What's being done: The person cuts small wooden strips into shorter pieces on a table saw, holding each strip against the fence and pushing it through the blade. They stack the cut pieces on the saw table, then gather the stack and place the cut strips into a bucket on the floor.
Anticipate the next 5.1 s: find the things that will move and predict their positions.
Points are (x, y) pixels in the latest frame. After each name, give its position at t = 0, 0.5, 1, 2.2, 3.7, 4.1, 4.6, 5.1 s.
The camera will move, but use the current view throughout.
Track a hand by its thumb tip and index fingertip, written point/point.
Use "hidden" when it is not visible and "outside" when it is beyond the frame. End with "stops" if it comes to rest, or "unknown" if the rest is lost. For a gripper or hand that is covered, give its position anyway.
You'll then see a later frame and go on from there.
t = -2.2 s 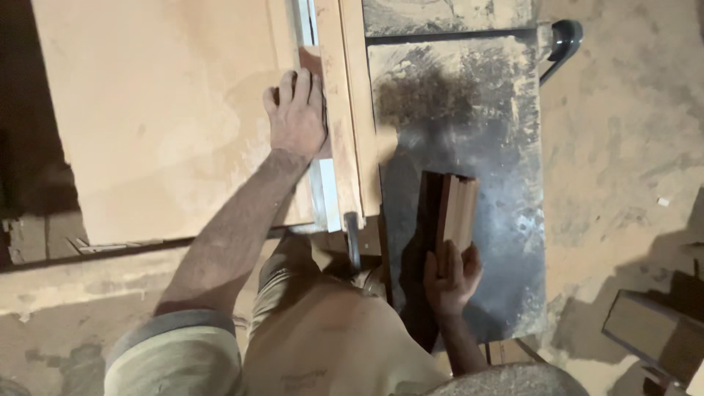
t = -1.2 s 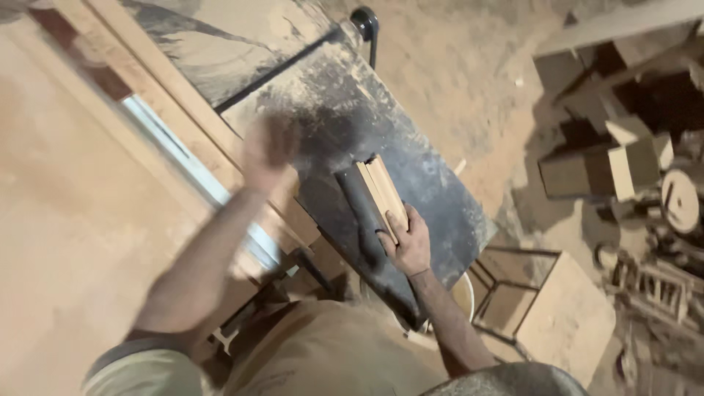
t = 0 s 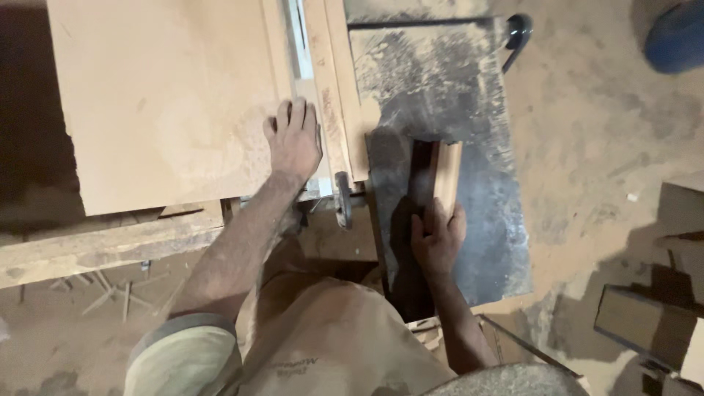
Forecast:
bundle of wooden strips: (444, 183) (444, 199) (444, 205) (441, 177) (442, 201) (418, 192) (428, 191) (413, 200)
pale wooden strip: (311, 128) (298, 57) outside outside hidden hidden hidden hidden
tan wooden strip: hidden hidden hidden (311, 139) outside outside outside hidden
dark brown wooden strip: hidden hidden hidden hidden hidden hidden (300, 157) (314, 132)
left hand: (312, 128)/(308, 106) (298, 59)/(294, 36) outside (301, 120)/(298, 111) (351, 28)/(342, 2) (416, 203)/(414, 164) (314, 154)/(302, 125) (317, 136)/(310, 112)
right hand: (416, 219)/(438, 199) (421, 236)/(440, 217) (418, 239)/(438, 219) (411, 210)/(432, 188) (428, 232)/(453, 217) (399, 242)/(429, 218) (415, 224)/(430, 207) (409, 233)/(425, 216)

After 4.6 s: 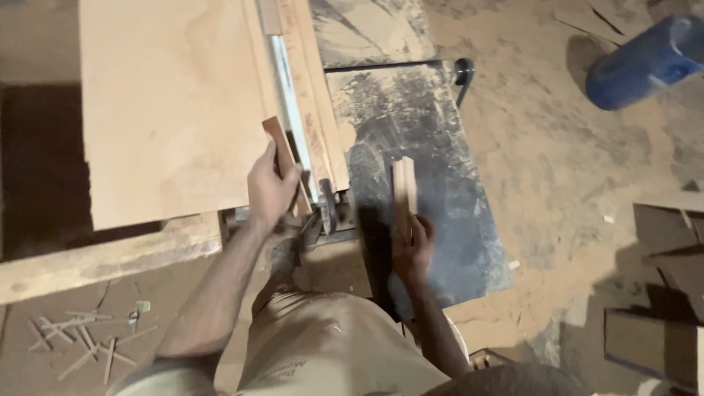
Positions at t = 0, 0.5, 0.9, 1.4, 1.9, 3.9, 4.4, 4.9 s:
bundle of wooden strips: (405, 200) (392, 211) (398, 226) (397, 230) (401, 206) (415, 227) (399, 203) (406, 225)
dark brown wooden strip: (287, 165) (300, 152) (291, 112) (275, 40) (270, 2) hidden hidden hidden
tan wooden strip: hidden hidden hidden hidden hidden hidden (314, 171) (301, 164)
left hand: (301, 169)/(289, 145) (304, 160)/(297, 141) (294, 128)/(290, 107) (275, 49)/(272, 29) (358, 165)/(369, 152) (285, 48)/(295, 44) (321, 168)/(312, 148) (304, 161)/(298, 143)
right hand: (396, 232)/(408, 215) (392, 242)/(404, 224) (396, 255)/(407, 235) (396, 256)/(409, 238) (395, 235)/(399, 225) (406, 257)/(412, 245) (395, 243)/(405, 226) (400, 257)/(408, 241)

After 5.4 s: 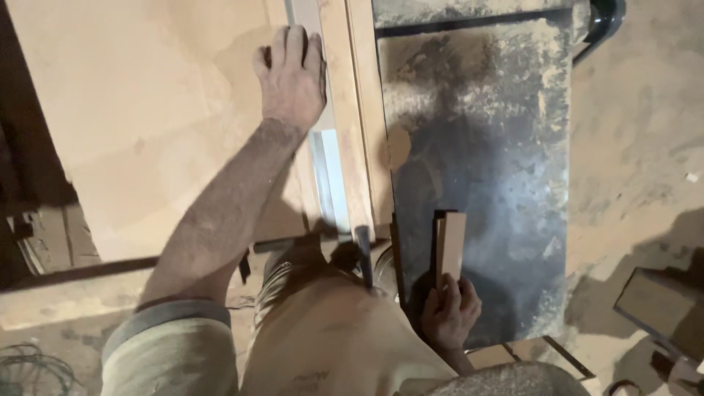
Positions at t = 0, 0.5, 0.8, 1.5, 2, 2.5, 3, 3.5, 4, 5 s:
bundle of wooden strips: (450, 253) (452, 258) (464, 229) hidden hidden hidden hidden hidden hidden hidden
tan wooden strip: (313, 64) outside outside outside hidden hidden hidden hidden hidden hidden
pale wooden strip: hidden hidden hidden (336, 132) (322, 93) (307, 1) outside outside hidden hidden
light brown wooden strip: hidden hidden hidden (443, 233) (436, 236) (438, 254) (358, 190) (342, 153) (324, 102) hidden
left hand: (318, 63)/(312, 35) outside outside (336, 153)/(329, 133) (324, 107)/(319, 76) outside (276, 19)/(276, 10) (342, 161)/(333, 130) (330, 108)/(321, 75) unknown
right hand: (437, 289)/(450, 274) (443, 289)/(458, 276) (442, 270)/(457, 251) (439, 263)/(448, 251) (427, 276)/(438, 259) (433, 284)/(444, 270) (359, 242)/(362, 227) (376, 236)/(396, 216) (414, 261)/(430, 245) (390, 266)/(412, 251)

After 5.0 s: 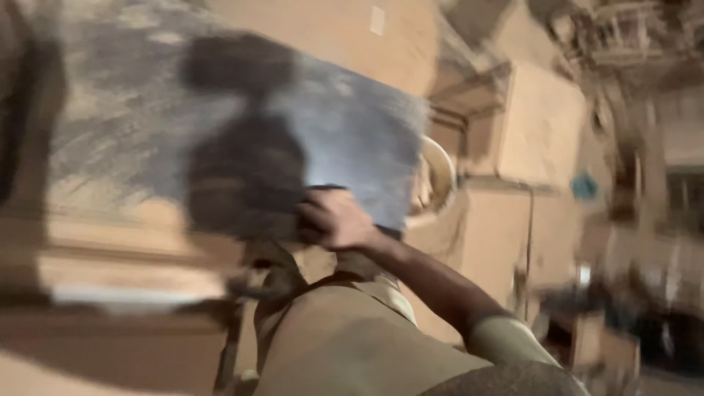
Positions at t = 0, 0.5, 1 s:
white bucket of wood pieces: (420, 179) (420, 179) (401, 177)
right hand: (310, 231)/(303, 206) (353, 255)/(355, 237) (412, 200)/(427, 190)

